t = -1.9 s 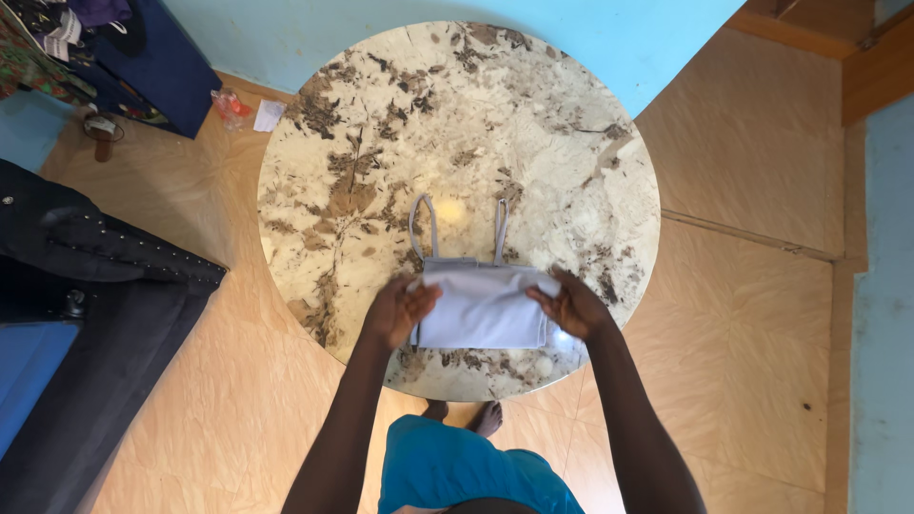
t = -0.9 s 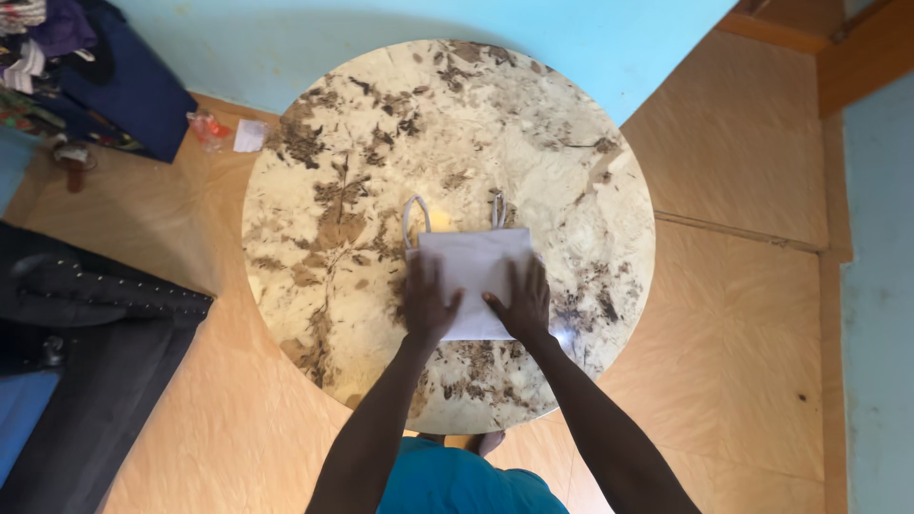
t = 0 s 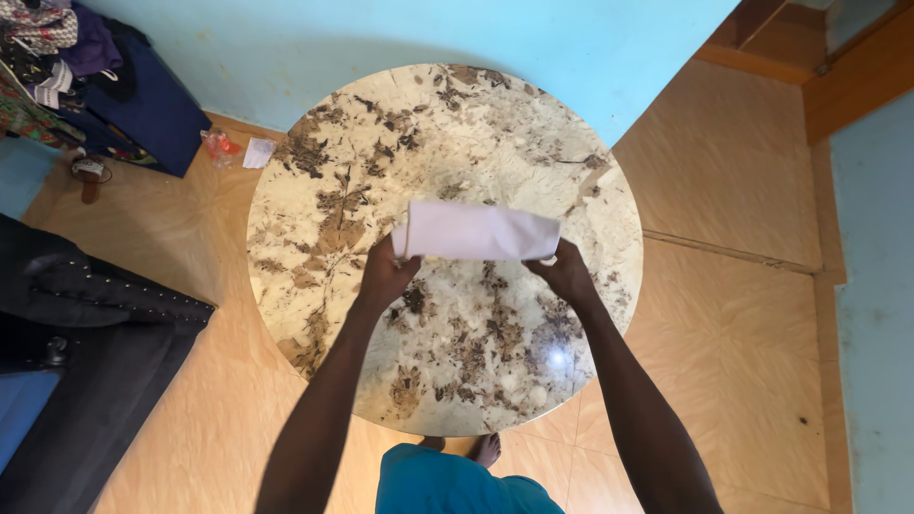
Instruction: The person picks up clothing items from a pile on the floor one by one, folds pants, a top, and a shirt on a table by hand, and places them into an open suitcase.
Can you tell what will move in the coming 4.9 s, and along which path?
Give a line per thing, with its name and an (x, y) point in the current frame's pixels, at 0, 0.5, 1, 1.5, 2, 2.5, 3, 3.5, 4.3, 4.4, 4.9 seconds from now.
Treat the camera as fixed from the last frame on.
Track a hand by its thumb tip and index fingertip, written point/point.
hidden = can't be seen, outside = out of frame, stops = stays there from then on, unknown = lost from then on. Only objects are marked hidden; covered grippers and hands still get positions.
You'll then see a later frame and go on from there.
lavender strappy top: (478, 233) (459, 321) (456, 322) (457, 323) (475, 326) (501, 333) (499, 349) (513, 339) (510, 327) (513, 326) (505, 324)
left hand: (421, 259)/(418, 235) (407, 378)/(414, 341) (428, 344)/(414, 321) (428, 353)/(419, 349) (435, 352)/(421, 349) (446, 349)/(424, 343) (441, 371)/(442, 353) (481, 343)/(486, 319) (502, 323)/(499, 302) (516, 341)/(518, 310) (490, 331)/(447, 313)
right hand: (526, 263)/(528, 246) (532, 355)/(519, 342) (486, 323)/(497, 300) (487, 352)/(490, 344) (461, 410)/(463, 367) (483, 426)/(486, 384) (519, 418)/(512, 389) (549, 346)/(541, 347) (507, 358)/(511, 320) (515, 345)/(519, 309) (522, 346)/(545, 292)

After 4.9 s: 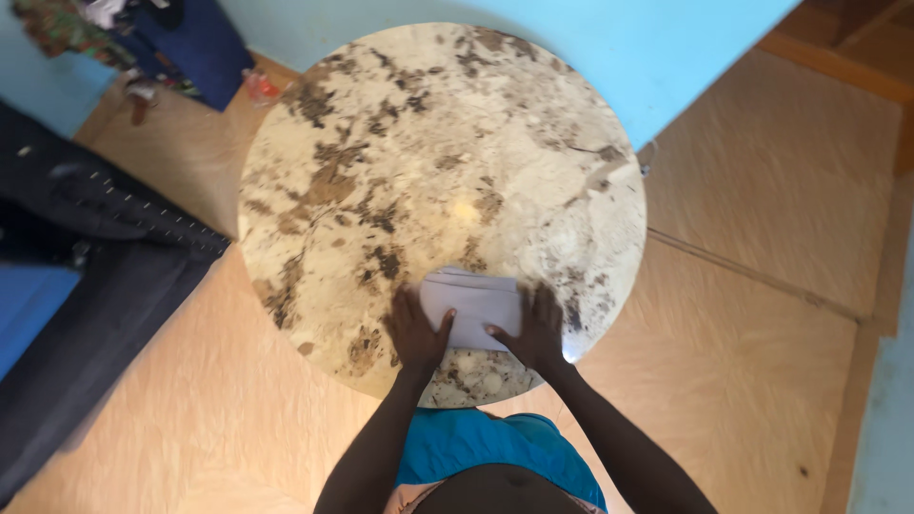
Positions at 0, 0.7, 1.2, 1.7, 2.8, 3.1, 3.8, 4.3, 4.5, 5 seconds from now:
lavender strappy top: (473, 308) (393, 360) (167, 489) (31, 476) outside outside outside outside stops
left hand: (455, 313)/(416, 287) (359, 373)/(372, 374) outside/(155, 495) outside/(30, 498) outside outside outside outside outside outside
right hand: (484, 334)/(521, 284) (424, 347)/(426, 330) (189, 439)/(209, 433) (50, 428)/(78, 418) outside outside outside outside outside outside

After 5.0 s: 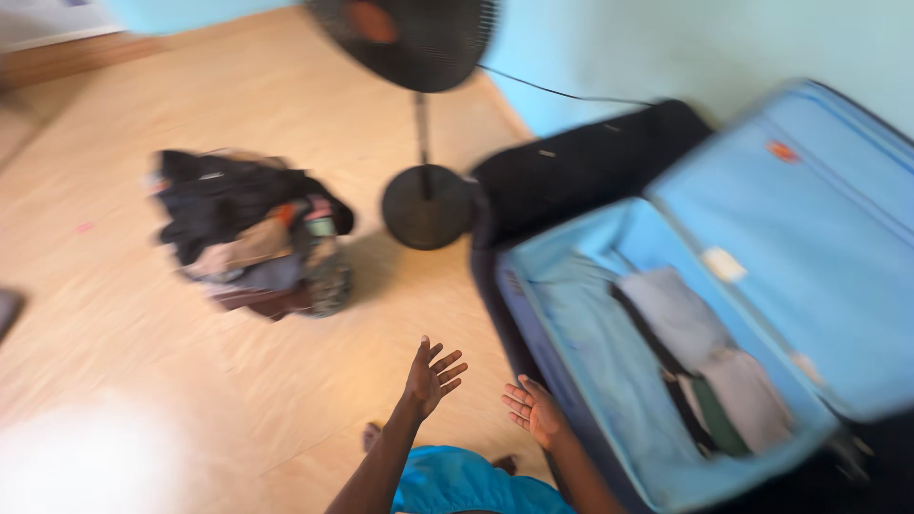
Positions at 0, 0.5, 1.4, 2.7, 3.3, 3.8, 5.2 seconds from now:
black polo shirt: (221, 200) (221, 200) (225, 208) (182, 245) outside outside outside
left hand: (424, 339)/(440, 346) (191, 360)/(232, 354) (183, 235)/(214, 244) (64, 153)/(150, 148) (414, 430)/(455, 413) outside outside
right hand: (528, 378)/(519, 377) (348, 333)/(352, 333) (262, 218)/(271, 203) (366, 410)/(361, 288) outside outside outside

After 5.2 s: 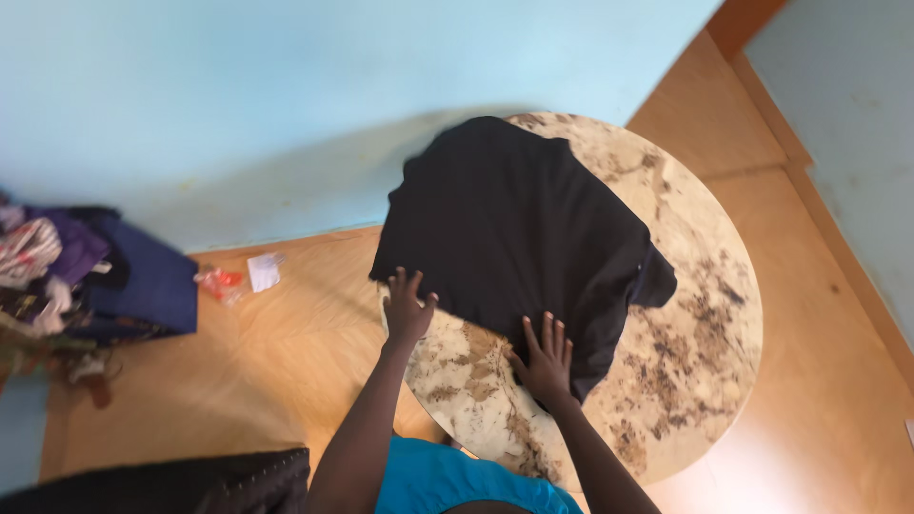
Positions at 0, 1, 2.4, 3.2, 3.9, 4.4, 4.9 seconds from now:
black polo shirt: (514, 236) (533, 315) (597, 323) (568, 311) (555, 299) (555, 299) (541, 308)
left hand: (430, 293)/(412, 270) (440, 375)/(461, 337) (494, 265)/(494, 270) (500, 257)/(509, 260) (472, 261)/(481, 265) (417, 218)/(404, 229) (498, 206)/(492, 196)
right hand: (506, 355)/(528, 318) (545, 344)/(596, 335) (570, 361)/(610, 358) (523, 261)/(515, 257) (529, 246)/(519, 244) (468, 279)/(505, 271) (465, 303)/(510, 317)

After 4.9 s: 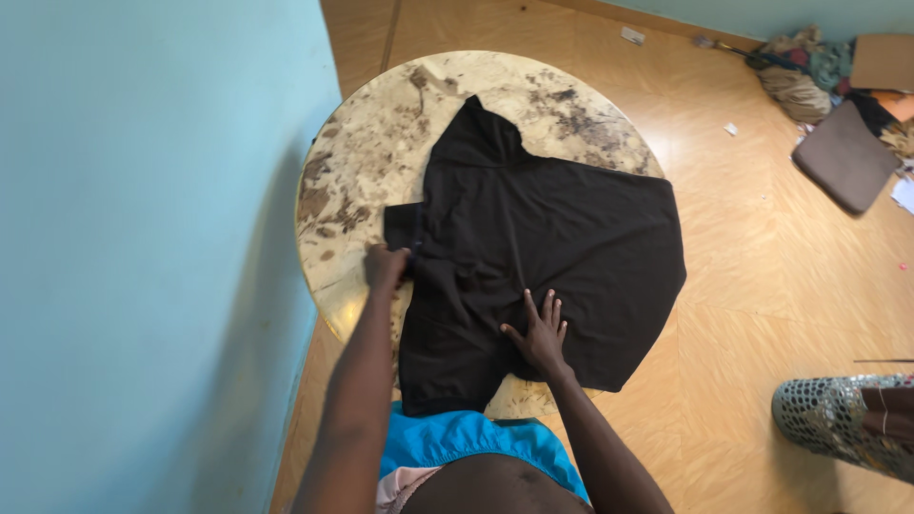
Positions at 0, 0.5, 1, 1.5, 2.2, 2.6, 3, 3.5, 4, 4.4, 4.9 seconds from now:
black polo shirt: (536, 257) (488, 229) (507, 225) (518, 229) (515, 234) (513, 232) (528, 239) (524, 224) (527, 228) (521, 222) (530, 222)
left hand: (408, 250)/(386, 248) (336, 203)/(308, 190) (426, 232)/(409, 192) (458, 325)/(455, 284) (404, 363)/(386, 349) (431, 378)/(412, 379) (413, 294)/(417, 283) (438, 302)/(425, 272) (531, 322)/(534, 297) (514, 299)/(502, 288) (513, 287)/(503, 261)
right hand: (502, 325)/(531, 288) (502, 242)/(519, 210) (547, 243)/(569, 210) (584, 250)/(622, 212) (464, 379)/(457, 339) (461, 400)/(452, 373) (479, 296)/(471, 286) (470, 320)/(461, 289) (589, 343)/(594, 324) (624, 301)/(625, 300) (642, 327)/(657, 302)

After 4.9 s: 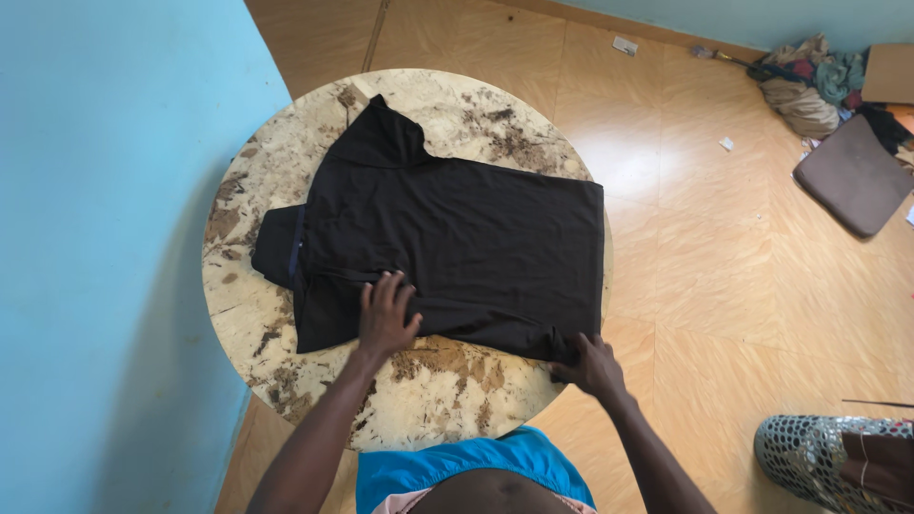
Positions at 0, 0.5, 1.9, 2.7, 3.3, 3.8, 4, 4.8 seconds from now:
black polo shirt: (443, 250) (443, 250) (440, 252) (420, 258) (428, 274) (440, 272) stops
left hand: (418, 318)/(408, 290) (435, 349)/(447, 312) (323, 284)/(310, 262) (467, 363)/(466, 324) (489, 377)/(468, 350) (597, 388)/(565, 367) (618, 355)/(589, 339) (588, 202)/(584, 197)
right hand: (551, 367)/(572, 340) (611, 344)/(602, 336) (391, 305)/(401, 268) (519, 342)/(531, 319) (540, 357)/(537, 340) (579, 329)/(563, 310) (627, 308)/(605, 290) (722, 154)/(703, 153)

